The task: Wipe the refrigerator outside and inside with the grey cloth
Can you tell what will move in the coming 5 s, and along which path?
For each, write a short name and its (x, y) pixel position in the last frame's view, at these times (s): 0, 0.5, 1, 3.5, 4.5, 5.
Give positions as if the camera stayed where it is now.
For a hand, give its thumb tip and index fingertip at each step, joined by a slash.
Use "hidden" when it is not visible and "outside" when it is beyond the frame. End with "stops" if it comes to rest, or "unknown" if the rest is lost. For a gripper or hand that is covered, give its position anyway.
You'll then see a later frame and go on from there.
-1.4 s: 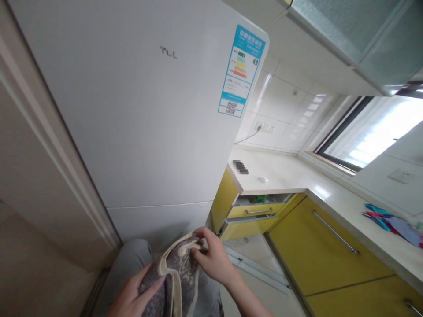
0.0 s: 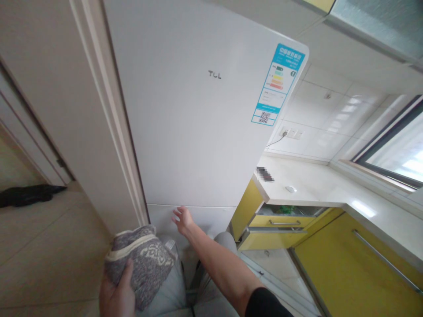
grey patterned cloth: hidden (128, 260) (173, 259) (248, 230) (302, 121) (287, 64)
right hand: (178, 209)/(180, 207) (168, 213)/(171, 211) (194, 290)/(186, 284) (256, 232)/(251, 227) (270, 138)/(279, 126) (262, 86)/(274, 58)

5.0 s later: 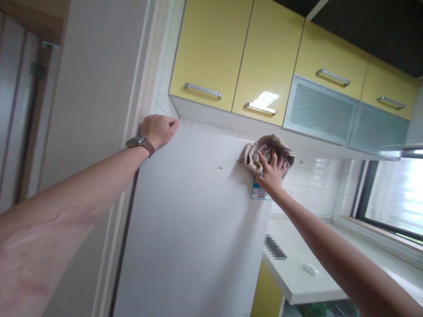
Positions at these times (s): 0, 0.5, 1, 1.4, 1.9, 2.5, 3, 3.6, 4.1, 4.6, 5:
grey patterned cloth: (269, 157) (268, 162) (259, 147) (252, 143) (240, 191) (267, 156) (269, 154) (251, 236) (257, 137) (255, 146) (230, 187)
right hand: (254, 169)/(259, 153) (253, 180)/(254, 163) (244, 162)/(247, 141) (239, 148)/(242, 133) (231, 211)/(228, 190) (253, 173)/(254, 154) (258, 168)/(265, 150) (253, 251)/(241, 242) (245, 155)/(247, 138) (242, 151)/(246, 135) (223, 207)/(219, 188)

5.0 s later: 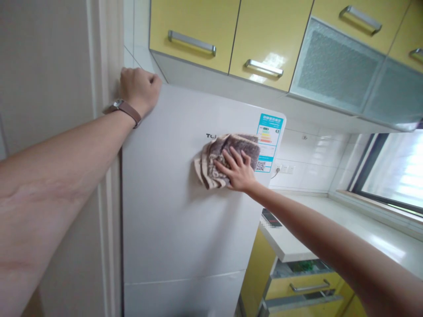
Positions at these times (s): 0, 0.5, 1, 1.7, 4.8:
grey patterned cloth: (227, 160) (212, 182) (221, 107) (223, 108) (143, 197)
right hand: (219, 182)/(214, 162) (224, 196)/(209, 195) (209, 120)/(212, 93) (209, 124)/(214, 97) (142, 218)/(129, 205)

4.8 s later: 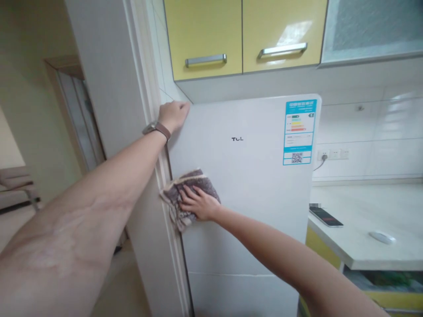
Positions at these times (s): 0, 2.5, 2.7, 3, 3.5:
grey patterned cloth: (190, 199) (217, 205) (214, 217) (212, 246) (193, 167)
right hand: (192, 216)/(182, 206) (219, 218)/(207, 212) (214, 231)/(206, 226) (215, 258)/(209, 255) (196, 188)/(183, 185)

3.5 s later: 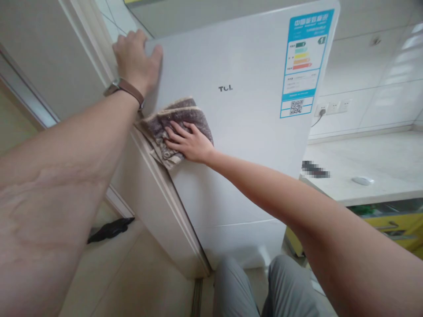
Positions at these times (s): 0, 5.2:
grey patterned cloth: (176, 133) (290, 151)
right hand: (184, 156)/(169, 155) (276, 161)/(283, 146)

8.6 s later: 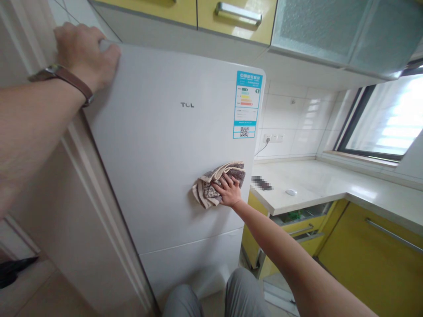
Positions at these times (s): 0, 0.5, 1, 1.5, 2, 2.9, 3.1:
grey patterned cloth: (219, 185) (221, 208) (222, 219) (207, 130) (200, 90) (204, 140) (205, 148)
left hand: (113, 48)/(104, 43) (115, 44)/(104, 42) (116, 48)/(112, 48) (121, 48)/(119, 52) (117, 45)/(116, 47) (119, 45)/(109, 45) (117, 45)/(110, 46)
right hand: (215, 196)/(211, 184) (223, 221)/(215, 214) (226, 221)/(223, 227) (213, 142)/(200, 141) (190, 113)/(186, 89) (197, 157)/(193, 140) (199, 165)/(195, 149)

